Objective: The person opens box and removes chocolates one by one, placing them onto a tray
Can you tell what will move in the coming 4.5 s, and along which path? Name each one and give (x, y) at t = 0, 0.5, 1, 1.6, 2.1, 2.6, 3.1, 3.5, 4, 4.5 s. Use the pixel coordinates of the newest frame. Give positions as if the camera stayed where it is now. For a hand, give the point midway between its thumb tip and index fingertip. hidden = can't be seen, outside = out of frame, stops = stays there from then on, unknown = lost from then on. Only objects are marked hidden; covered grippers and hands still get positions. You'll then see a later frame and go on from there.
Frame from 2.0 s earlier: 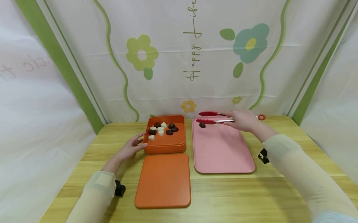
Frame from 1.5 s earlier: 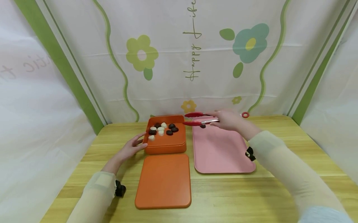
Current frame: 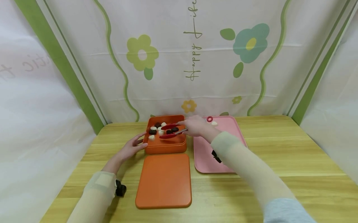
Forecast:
red-tipped metal tongs: (182, 128) (182, 128) (180, 130) (180, 130) (184, 127) (193, 124) (206, 122) (221, 123) (234, 128) (246, 129)
white chocolate: (161, 133) (161, 133) (160, 135) (160, 135) (161, 132) (169, 127) (178, 123) (192, 121) (206, 126) (217, 127)
right hand: (180, 130) (179, 130) (177, 132) (177, 132) (181, 129) (191, 126) (206, 124) (221, 125) (237, 130) (246, 132)

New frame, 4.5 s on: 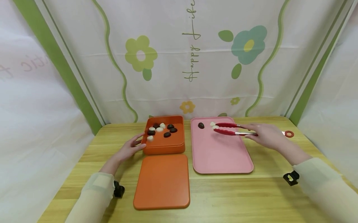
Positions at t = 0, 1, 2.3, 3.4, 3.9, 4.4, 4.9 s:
red-tipped metal tongs: (244, 130) (247, 125) (234, 122) (204, 123) (192, 127) (183, 129) (174, 133)
white chocolate: (215, 128) (224, 123) stops
right hand: (244, 133) (248, 126) (236, 124) (204, 125) (191, 128) (182, 131) (173, 135)

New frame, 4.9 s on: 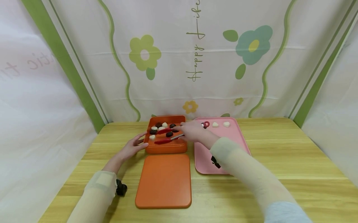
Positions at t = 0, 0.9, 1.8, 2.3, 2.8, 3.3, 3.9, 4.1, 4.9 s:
red-tipped metal tongs: (177, 133) (172, 134) (180, 129) (188, 127) (207, 125) (225, 126) (233, 134) stops
white chocolate: (153, 137) (151, 138) (156, 134) (164, 129) (178, 124) (196, 123) (205, 132) stops
right hand: (176, 135) (169, 136) (177, 132) (186, 130) (205, 127) (224, 128) (233, 136) (232, 137) (230, 137)

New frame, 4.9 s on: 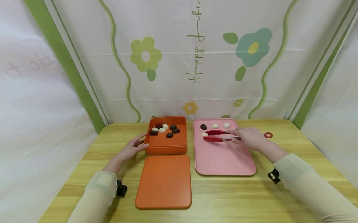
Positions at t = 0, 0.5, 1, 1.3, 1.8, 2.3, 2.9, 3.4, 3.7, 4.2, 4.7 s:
red-tipped metal tongs: (230, 135) (231, 132) (222, 121) (209, 120) (193, 126) (188, 129) (186, 132) (186, 132) (188, 131) (195, 129) (206, 129)
dark chocolate: (169, 135) (169, 135) (169, 135) (169, 135) (169, 135) (169, 135) (168, 136) (166, 135) (166, 132) (170, 129) (179, 127)
right hand: (230, 138) (230, 134) (219, 124) (207, 122) (191, 128) (186, 132) (184, 135) (184, 135) (186, 133) (194, 132) (206, 131)

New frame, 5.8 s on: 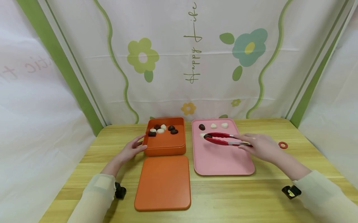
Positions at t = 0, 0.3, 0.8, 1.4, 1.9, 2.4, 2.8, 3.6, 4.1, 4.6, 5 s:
red-tipped metal tongs: (236, 141) (242, 140) (242, 135) (240, 136) (240, 136) (243, 135) (240, 132) (220, 123) (206, 121) (196, 124) (193, 125)
dark chocolate: (208, 136) (214, 135) stops
right hand: (237, 144) (242, 143) (242, 138) (241, 139) (241, 139) (243, 138) (240, 135) (218, 125) (204, 124) (195, 125) (190, 127)

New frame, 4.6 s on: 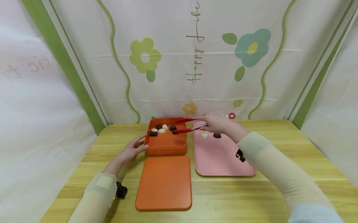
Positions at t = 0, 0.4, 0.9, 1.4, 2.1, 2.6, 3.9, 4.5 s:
red-tipped metal tongs: (198, 124) (194, 125) (189, 128) (189, 128) (189, 128) (189, 128) (190, 131) (195, 129)
right hand: (197, 125) (192, 127) (188, 130) (188, 130) (188, 131) (187, 132) (186, 133) (193, 131)

